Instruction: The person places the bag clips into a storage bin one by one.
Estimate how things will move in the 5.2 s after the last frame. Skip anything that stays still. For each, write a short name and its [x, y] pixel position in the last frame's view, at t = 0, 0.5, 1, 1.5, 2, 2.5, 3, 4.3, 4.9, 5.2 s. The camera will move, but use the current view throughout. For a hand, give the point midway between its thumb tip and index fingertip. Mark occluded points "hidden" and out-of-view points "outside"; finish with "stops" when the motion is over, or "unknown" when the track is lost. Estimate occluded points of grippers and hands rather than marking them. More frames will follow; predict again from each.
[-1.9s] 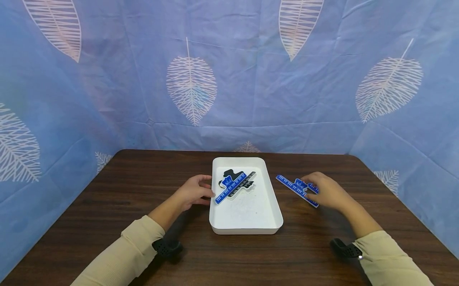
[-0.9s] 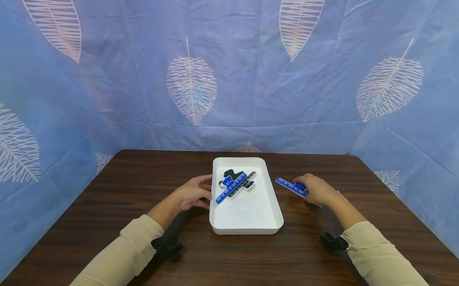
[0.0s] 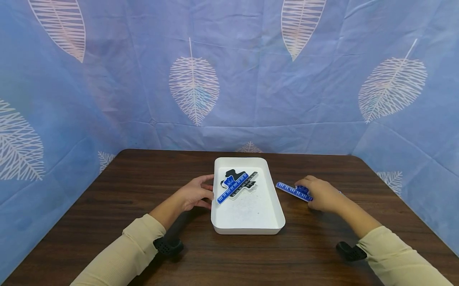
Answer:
blue piano-key bag clip: [301, 193] [300, 187] [294, 177] [283, 172] [266, 171] [250, 179] [240, 189] [243, 205] stops
right hand: [307, 194] [307, 188] [299, 178] [289, 171] [270, 172] [255, 180] [244, 191] [243, 193] [251, 192] [257, 195]

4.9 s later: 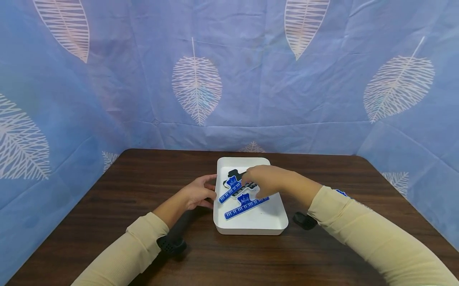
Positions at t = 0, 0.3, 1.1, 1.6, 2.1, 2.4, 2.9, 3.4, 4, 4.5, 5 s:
blue piano-key bag clip: [341, 194] [341, 194] [341, 194] [341, 194] [341, 194] [341, 194] [341, 194] [341, 194] [339, 202] [337, 202] [330, 198]
right hand: [254, 193] [260, 195] [278, 188] [292, 186] [312, 184] [323, 186] [334, 191] [336, 199] [338, 201] [336, 201] [329, 196]

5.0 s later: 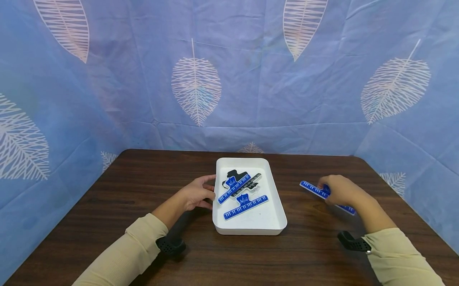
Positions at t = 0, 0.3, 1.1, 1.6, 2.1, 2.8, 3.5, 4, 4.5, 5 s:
blue piano-key bag clip: [328, 196] [323, 194] [310, 191] [300, 189] [287, 188] [266, 189] [248, 197] [248, 199] [251, 212] [251, 212]
right hand: [327, 196] [323, 194] [310, 193] [301, 191] [288, 191] [268, 193] [251, 201] [251, 203] [250, 203] [256, 202]

